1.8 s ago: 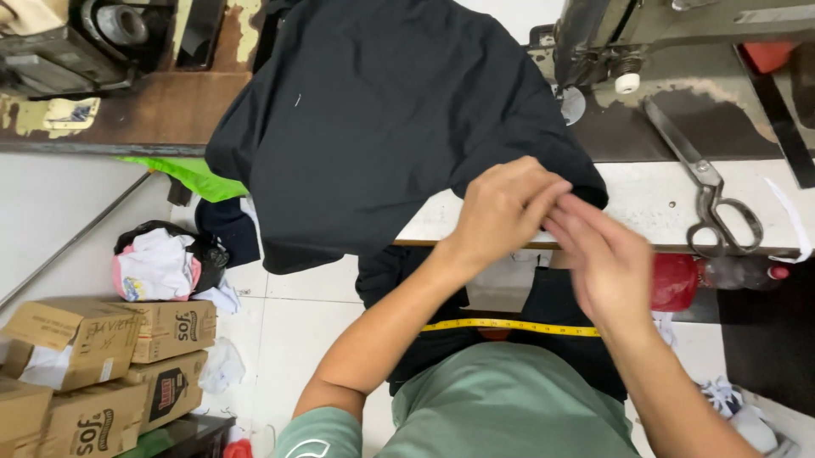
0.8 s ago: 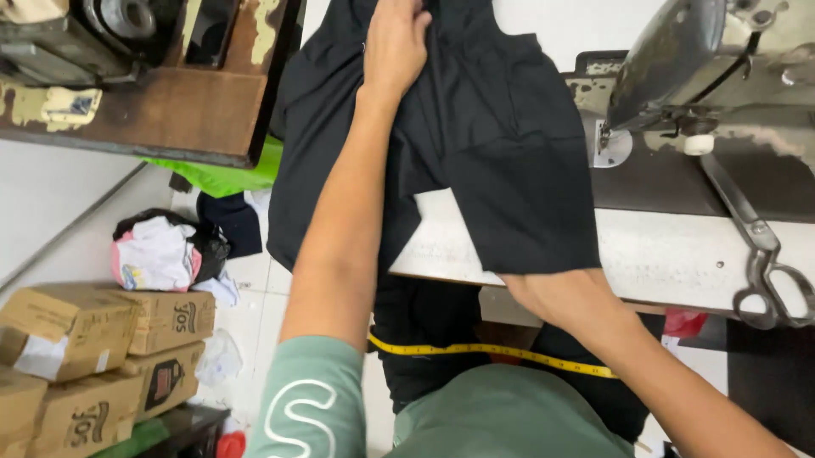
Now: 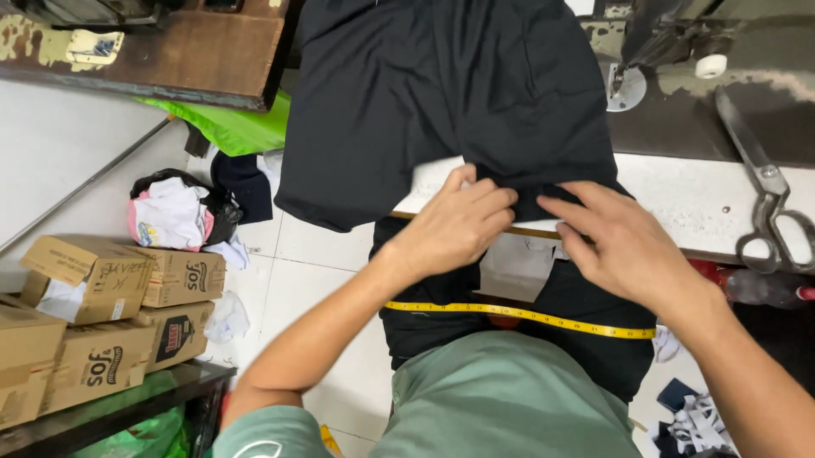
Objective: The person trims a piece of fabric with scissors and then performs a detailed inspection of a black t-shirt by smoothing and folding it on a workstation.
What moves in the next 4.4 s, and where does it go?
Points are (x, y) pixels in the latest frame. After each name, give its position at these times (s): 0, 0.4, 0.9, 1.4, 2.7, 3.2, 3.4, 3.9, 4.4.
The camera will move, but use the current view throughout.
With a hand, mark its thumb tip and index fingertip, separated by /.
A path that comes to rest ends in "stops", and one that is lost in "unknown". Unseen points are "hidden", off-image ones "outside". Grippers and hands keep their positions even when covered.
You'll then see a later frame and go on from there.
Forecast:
black t-shirt with green print: (446, 102) (440, 98) (444, 97) (437, 85) (409, 104) (430, 97) (433, 97) (436, 97) (421, 89)
left hand: (508, 212)/(502, 221) (524, 208)/(502, 215) (524, 201)/(508, 206) (435, 161)/(413, 124) (439, 179)/(439, 163) (548, 218)/(548, 220) (544, 197)/(543, 209) (563, 211)/(555, 209) (584, 221)/(579, 224)
right hand: (563, 228)/(540, 198) (549, 218)/(545, 207) (552, 204)/(543, 188) (537, 223)/(549, 191) (587, 258)/(590, 243) (612, 207)/(607, 209) (612, 220)/(612, 200) (629, 211)/(618, 188) (572, 213)/(564, 221)

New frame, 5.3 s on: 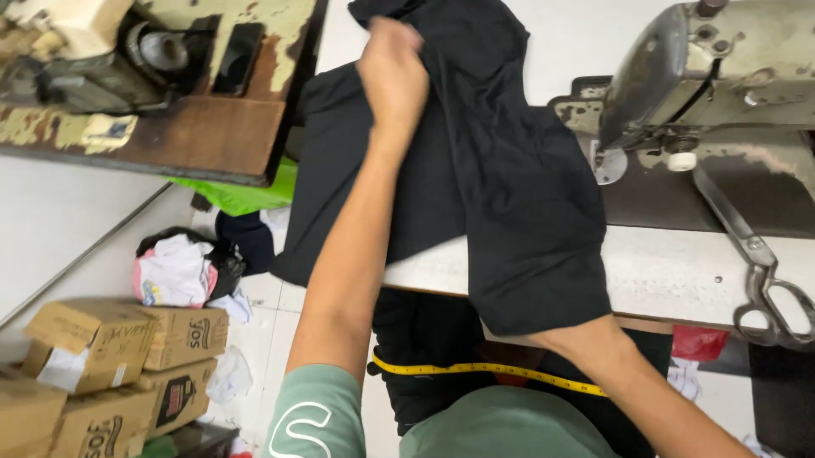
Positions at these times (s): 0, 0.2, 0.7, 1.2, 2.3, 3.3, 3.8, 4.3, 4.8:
black t-shirt with green print: (465, 159) (458, 130) (435, 168) (444, 184) (439, 182) (419, 184) (424, 187) (417, 180) (423, 158)
large metal scissors: (758, 252) (758, 252) (758, 252) (758, 252) (758, 252) (758, 252) (758, 252) (760, 257) (781, 223)
left hand: (398, 47)/(401, 45) (326, 11)/(336, 20) (496, 259)/(513, 241) (491, 297)/(476, 307) (505, 281)/(492, 292) (544, 234)/(562, 214) (577, 249)/(576, 224) (574, 265)/(575, 203) (595, 207)/(592, 145)
right hand: (522, 245)/(529, 212) (528, 253)/(536, 210) (547, 312)/(550, 301) (563, 311)/(540, 271) (536, 279)/(529, 272) (598, 296)/(562, 259) (576, 301)/(563, 274) (613, 199)/(626, 169) (614, 169)/(658, 162)

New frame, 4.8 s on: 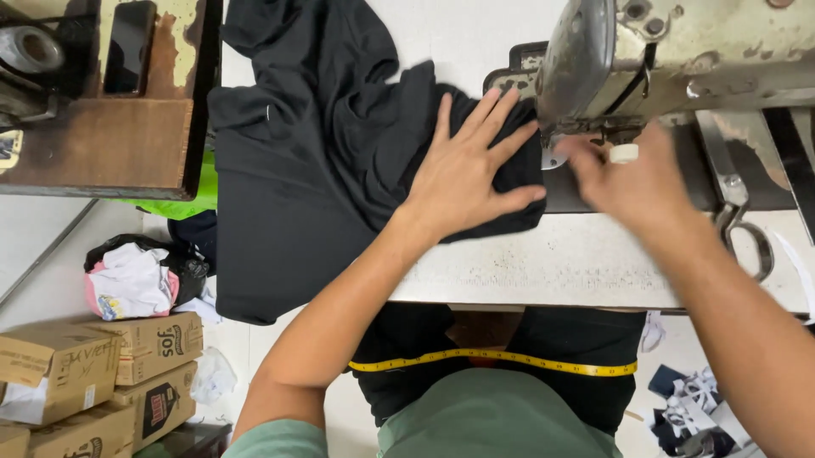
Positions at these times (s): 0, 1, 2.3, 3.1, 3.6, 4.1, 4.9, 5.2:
left hand: (543, 192)/(536, 120) (536, 158)/(539, 110) (537, 254)/(518, 234) (546, 256)/(535, 240) (535, 254)/(531, 203) (538, 252)/(541, 193) (531, 261)/(533, 218) (528, 263)/(532, 220)
right hand: (563, 145)/(610, 131) (558, 167)/(573, 140) (569, 235)/(553, 214) (552, 213)/(543, 210) (553, 240)/(549, 226) (561, 245)/(548, 222) (553, 249)/(546, 220) (551, 247)/(547, 214)

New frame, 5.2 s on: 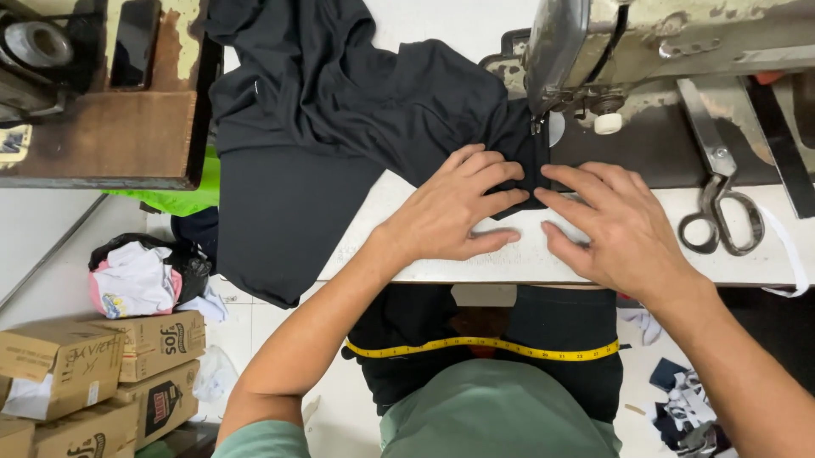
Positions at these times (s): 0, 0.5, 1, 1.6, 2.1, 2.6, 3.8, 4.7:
black t-shirt with green print: (350, 127) (350, 125) (358, 120) (349, 151) (347, 160) (345, 163) (344, 145) (340, 148)
left hand: (521, 236)/(525, 196) (525, 211)/(524, 172) (354, 115)/(394, 35) (382, 171)/(413, 152) (526, 228)/(517, 224) (528, 224)/(520, 223) (523, 212)/(529, 164) (326, 172)/(323, 162)
right hand: (544, 223)/(539, 191) (541, 203)/(537, 171) (518, 183)/(524, 137) (514, 247)/(515, 212) (569, 202)/(539, 179) (536, 205)/(526, 194) (541, 215)/(541, 183) (531, 232)/(513, 209)

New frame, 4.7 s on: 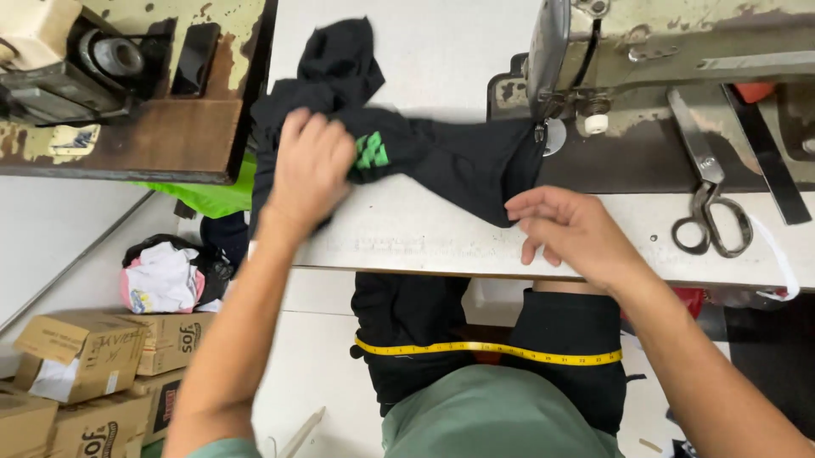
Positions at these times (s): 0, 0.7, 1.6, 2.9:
left hand: (349, 168)/(347, 160) (522, 233)/(513, 233) (521, 224)/(523, 183) (531, 215)/(513, 219)
right hand: (530, 228)/(514, 207) (547, 209)/(534, 192) (543, 217)/(545, 214) (545, 199)/(541, 176)

